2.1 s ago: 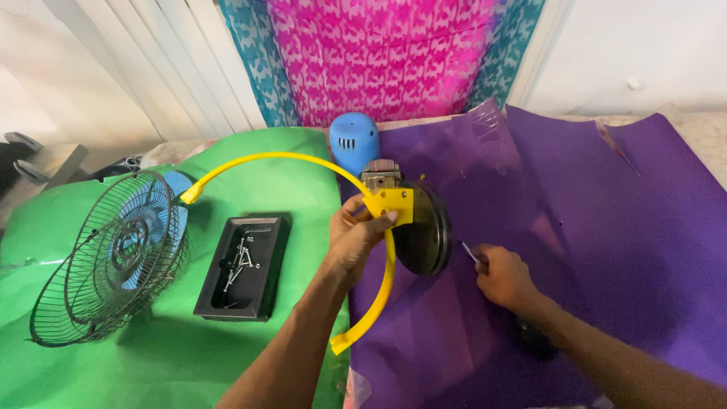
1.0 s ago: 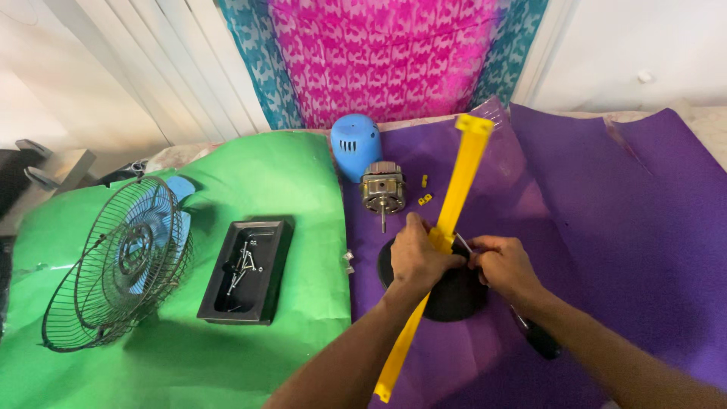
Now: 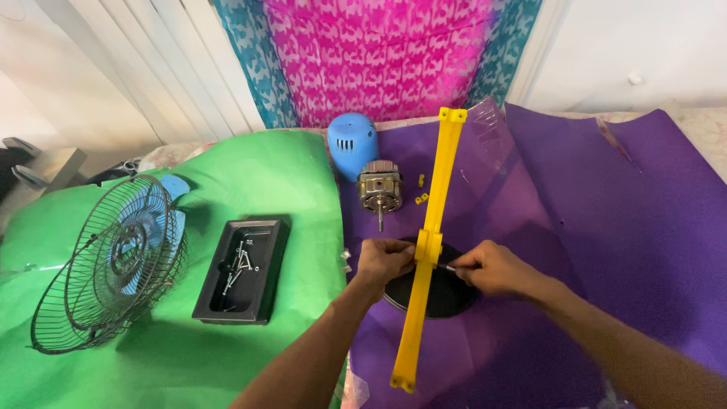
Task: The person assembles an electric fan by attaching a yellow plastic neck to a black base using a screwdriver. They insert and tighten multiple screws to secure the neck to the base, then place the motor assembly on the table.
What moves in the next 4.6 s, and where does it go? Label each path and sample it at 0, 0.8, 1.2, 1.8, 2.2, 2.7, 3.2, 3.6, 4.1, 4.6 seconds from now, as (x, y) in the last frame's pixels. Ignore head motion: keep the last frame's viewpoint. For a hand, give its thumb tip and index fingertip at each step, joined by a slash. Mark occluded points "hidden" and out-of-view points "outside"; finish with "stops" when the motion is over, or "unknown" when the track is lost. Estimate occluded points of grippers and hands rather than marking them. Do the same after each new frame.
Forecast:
black-handled screwdriver: (505, 289) (506, 286) (508, 287) (510, 291) (525, 280) (506, 275) (508, 283) (523, 278) (513, 292) (528, 282)
left hand: (414, 249)/(416, 249) (414, 257)/(416, 259) stops
right hand: (458, 272)/(447, 270) (453, 268)/(444, 272) (454, 275)/(450, 270) (450, 268)/(449, 280) (449, 270)/(448, 264) (452, 273)/(444, 267) (449, 273)/(447, 277) (455, 275)/(450, 264) (454, 274)/(452, 284) (457, 277)/(454, 266)

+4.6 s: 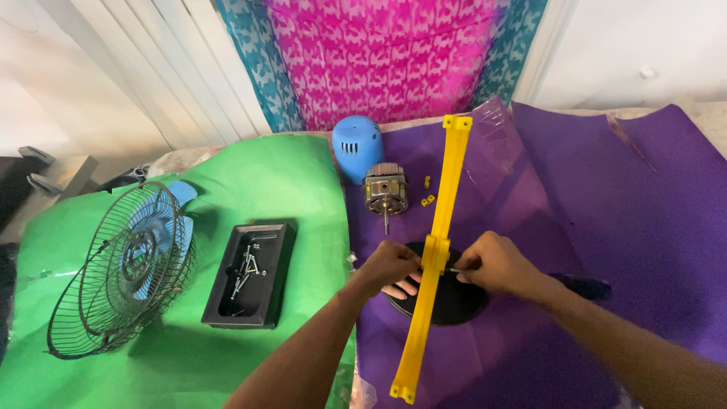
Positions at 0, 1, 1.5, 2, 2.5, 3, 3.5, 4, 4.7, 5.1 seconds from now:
yellow curved fan neck with round black base: (435, 254) (435, 254) (433, 253) (434, 251) (435, 250) (430, 250) (445, 224) (436, 200) (458, 238) (427, 224)
black-handled screwdriver: (534, 282) (520, 287) (533, 279) (516, 297) (531, 282) (525, 276) (528, 300) (536, 309) stops
left hand: (418, 262)/(419, 263) (431, 261)/(420, 261) (429, 265)/(419, 264) (425, 257)/(409, 259) (448, 268)/(415, 263) (436, 268)/(413, 262) (438, 235)/(436, 230) (420, 201)/(436, 219) (438, 227)/(444, 227) (426, 229)/(409, 224)
right hand: (461, 277)/(458, 266) (462, 279)/(459, 276) (464, 273)/(460, 274) (462, 280)/(459, 278) (468, 274)/(463, 263) (484, 251)/(476, 237) (478, 256)/(485, 246) (500, 223)/(470, 219) (473, 224)/(456, 209) (487, 249)/(485, 236)

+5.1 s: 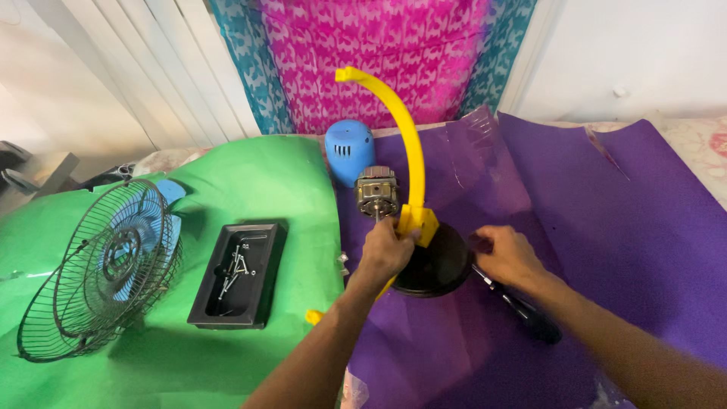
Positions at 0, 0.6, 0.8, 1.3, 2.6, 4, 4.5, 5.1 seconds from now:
yellow curved fan neck with round black base: (418, 227) (418, 244) stops
black-handled screwdriver: (519, 306) (508, 285) (504, 284) (505, 276) (512, 270) (500, 278) (499, 288) (503, 281)
left hand: (417, 231)/(401, 227) (410, 250)/(397, 244) (414, 251)/(405, 251) (405, 254)/(406, 256) (407, 255)/(408, 256) (413, 256)/(403, 260) (402, 256)/(403, 259) (405, 260)/(407, 256)
right hand: (475, 252)/(473, 239) (466, 252)/(456, 240) (460, 267)/(445, 257) (457, 262)/(447, 264) (450, 269)/(447, 263) (446, 274)/(441, 267) (445, 268)/(442, 275) (446, 267)/(442, 273)

